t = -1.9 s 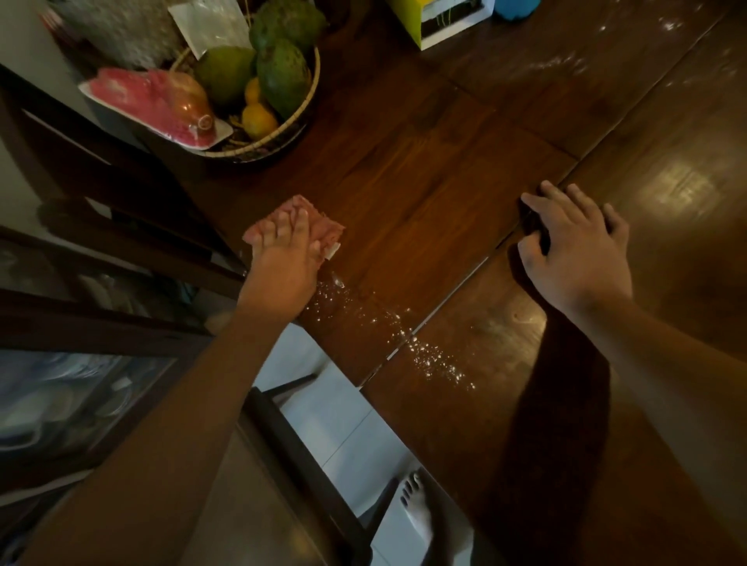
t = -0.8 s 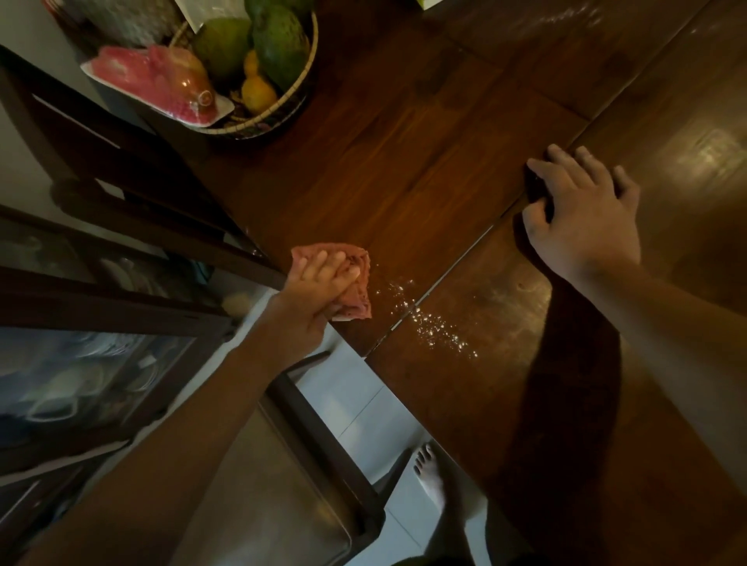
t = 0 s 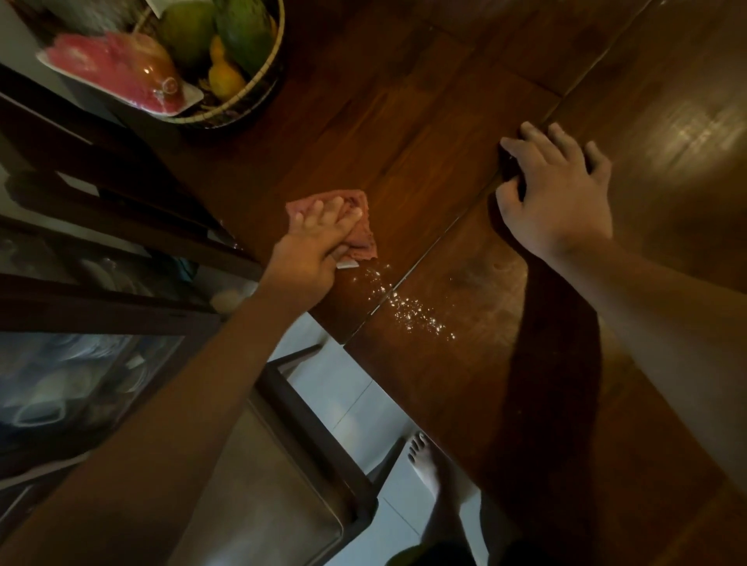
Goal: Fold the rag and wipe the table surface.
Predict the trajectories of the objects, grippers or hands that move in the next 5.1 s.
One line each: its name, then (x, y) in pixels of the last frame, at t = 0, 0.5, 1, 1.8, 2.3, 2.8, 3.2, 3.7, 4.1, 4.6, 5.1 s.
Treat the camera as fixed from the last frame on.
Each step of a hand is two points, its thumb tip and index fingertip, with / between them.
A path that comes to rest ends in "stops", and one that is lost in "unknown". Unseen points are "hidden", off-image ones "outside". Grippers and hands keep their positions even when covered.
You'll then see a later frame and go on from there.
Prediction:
pink folded rag: (333, 226) (427, 241) (463, 289) (516, 404) (571, 401) (461, 376) (407, 342) (334, 251) (355, 256) (418, 352) (495, 442)
left hand: (339, 244)/(355, 203) (434, 256)/(452, 215) (448, 303)/(490, 279) (499, 447)/(573, 407) (564, 434)/(640, 402) (457, 406)/(488, 370) (401, 364)/(425, 312) (341, 271)/(352, 236) (364, 268)/(365, 236) (397, 370)/(442, 341) (471, 448)/(538, 438)
right hand: (510, 174)/(510, 136) (508, 175)/(511, 137) (509, 176)/(511, 138) (513, 175)/(513, 137) (507, 182)/(510, 140) (504, 183)/(510, 139) (504, 181)/(508, 139) (505, 181)/(511, 139) (506, 181)/(509, 140) (529, 257)/(518, 211) (632, 476)/(618, 412)

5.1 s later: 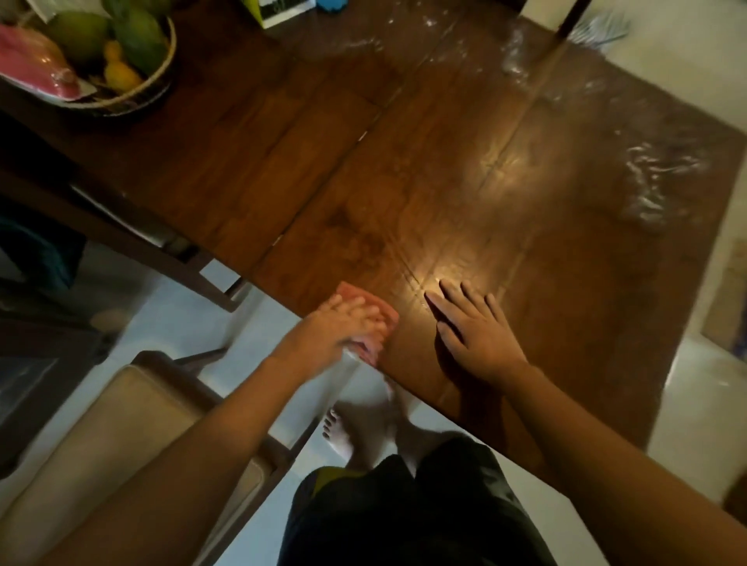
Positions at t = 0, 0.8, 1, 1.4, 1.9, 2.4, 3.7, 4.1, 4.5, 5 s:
pink folded rag: (363, 321) (438, 294) (531, 325) (490, 303) (504, 256) (555, 271) (671, 274) (710, 237) (702, 248) (676, 259)
left hand: (350, 332)/(387, 309) (453, 293)/(446, 263) (539, 336)/(553, 301) (498, 306)/(496, 273) (524, 266)/(511, 230) (571, 282)/(560, 243) (601, 228)/(559, 202) (606, 228)/(563, 201) (607, 228)/(565, 200) (600, 232)/(563, 201)
right hand: (440, 321)/(431, 287) (579, 374)/(556, 337) (640, 390)/(614, 356) (644, 383)/(619, 352) (643, 343)/(612, 324) (665, 326)/(635, 307) (677, 280)/(645, 271) (714, 241)/(685, 234) (702, 251)/(673, 247) (679, 262)/(654, 257)

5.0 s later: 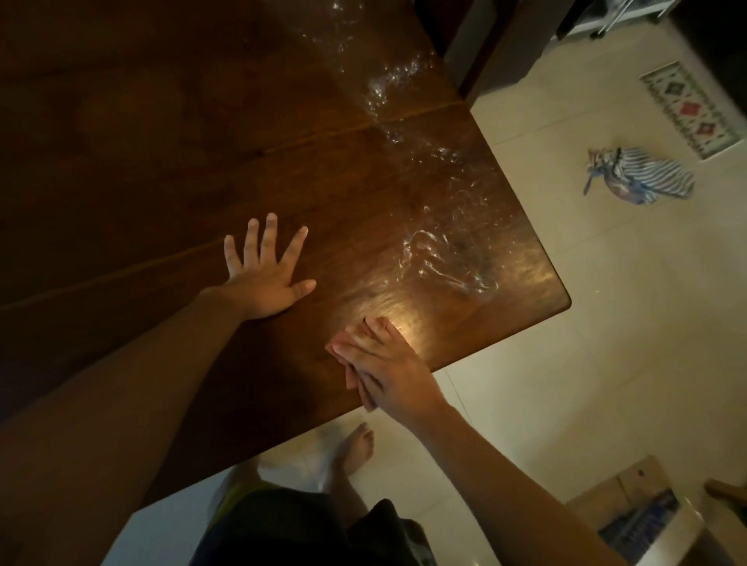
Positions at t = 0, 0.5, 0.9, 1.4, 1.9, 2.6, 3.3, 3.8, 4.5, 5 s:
pink folded rag: (358, 359) (351, 322) (380, 307) (374, 261) (384, 213) (367, 215) (467, 225) (447, 230) (434, 254) (423, 326)
left hand: (314, 285)/(303, 231) (312, 281)/(305, 230) (316, 279)/(304, 228) (317, 278)/(303, 229) (317, 278)/(303, 229) (317, 276)/(303, 227) (313, 289)/(306, 230) (366, 299)/(330, 234) stops
right hand: (358, 365)/(337, 342) (353, 324)/(329, 301) (379, 310)/(362, 282) (378, 261)/(367, 232) (385, 215)/(380, 187) (370, 223)/(354, 192) (478, 236)/(448, 213) (432, 235)/(403, 221) (424, 273)/(400, 275) (427, 334)/(402, 326)

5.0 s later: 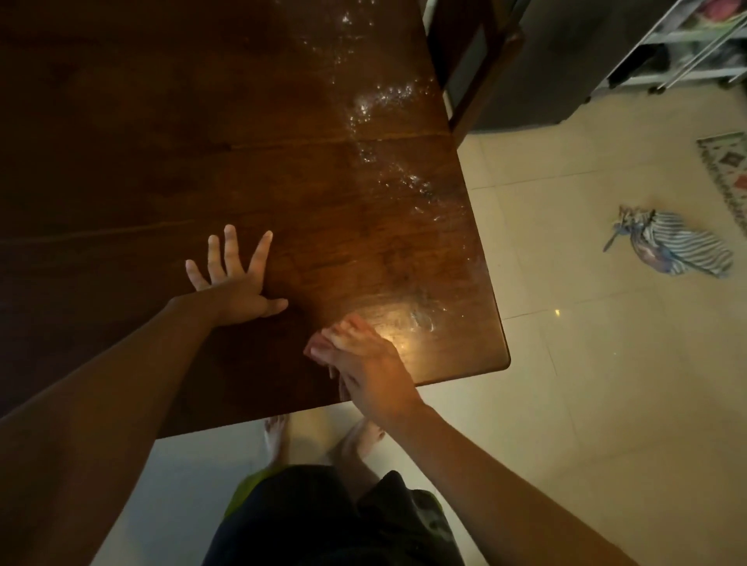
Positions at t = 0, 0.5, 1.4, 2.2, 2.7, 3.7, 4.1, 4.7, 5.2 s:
pink folded rag: (338, 352) (371, 361) (382, 326) (453, 243) (430, 212) (359, 216) (370, 191) (363, 244) (360, 195)
left hand: (289, 313)/(270, 239) (292, 309)/(270, 239) (292, 305)/(272, 239) (359, 311)/(337, 247) (357, 313)/(337, 244) (359, 310)/(320, 241) (365, 317)/(302, 241) (359, 327)/(303, 233) (362, 323)/(310, 230)
right hand: (339, 362)/(316, 347) (368, 365)/(356, 350) (381, 335)/(359, 312) (447, 256)/(428, 231) (429, 219)/(406, 203) (366, 222)/(337, 217) (372, 197)/(343, 186) (379, 257)/(350, 263) (374, 206)/(341, 204)

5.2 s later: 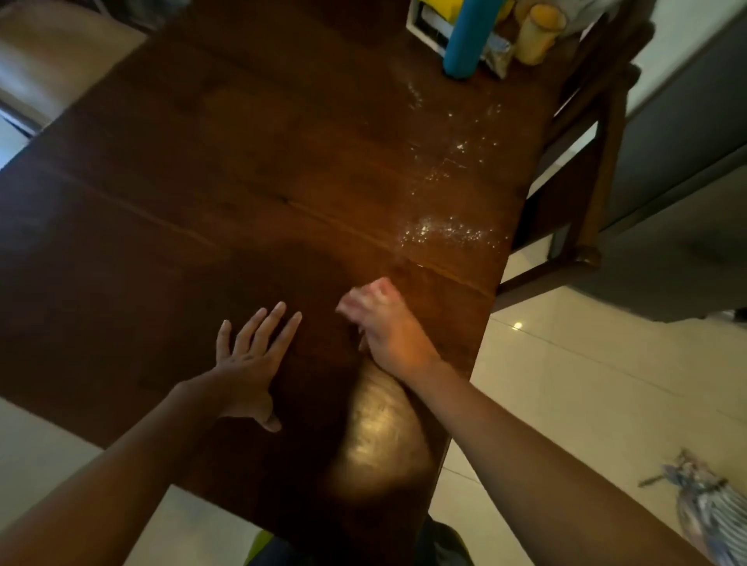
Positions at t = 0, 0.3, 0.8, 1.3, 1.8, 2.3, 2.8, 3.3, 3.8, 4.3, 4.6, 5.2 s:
pink folded rag: (368, 306) (419, 296) (405, 254) (435, 230) (481, 230) (480, 220) (471, 217) (418, 229) (379, 258) (387, 278) (338, 222) (430, 291)
left hand: (282, 432)/(297, 313) (306, 324)/(310, 241) (304, 326)/(313, 243) (305, 326)/(313, 241) (305, 327)/(313, 239) (305, 327)/(313, 239) (306, 326)/(313, 240) (307, 326)/(312, 239) (306, 324)/(313, 238) (306, 318)/(308, 226) (301, 317)/(294, 223) (307, 316)/(296, 222)
right hand: (374, 322)/(344, 303) (419, 303)/(399, 278) (405, 262)/(390, 241) (430, 236)/(428, 213) (471, 233)/(478, 212) (468, 226)/(468, 205) (471, 223)/(463, 202) (422, 238)/(398, 223) (381, 272)/(358, 267) (391, 295)/(367, 289) (337, 241)/(313, 218) (433, 308)/(407, 289)

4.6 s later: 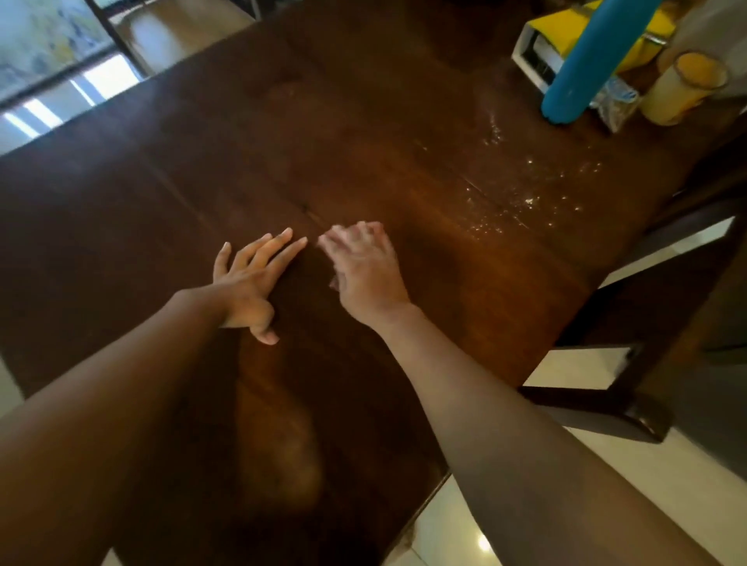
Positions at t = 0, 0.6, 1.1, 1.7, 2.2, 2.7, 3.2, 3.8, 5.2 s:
pink folded rag: (350, 249) (427, 362) (408, 314) (439, 290) (495, 238) (503, 178) (521, 175) (541, 167) (606, 200)
left hand: (273, 339)/(301, 236) (278, 341)/(302, 235) (284, 339)/(302, 233) (459, 317)/(451, 262) (512, 256)/(515, 228) (531, 181)/(524, 164) (532, 180)/(540, 174) (554, 172)/(564, 155) (614, 209)/(641, 195)
right hand: (341, 269)/(324, 236) (424, 384)/(399, 350) (407, 320)/(384, 292) (647, 243)/(651, 208) (671, 231)/outside (683, 217)/(745, 167) (692, 219)/outside (706, 227)/outside (706, 225)/outside

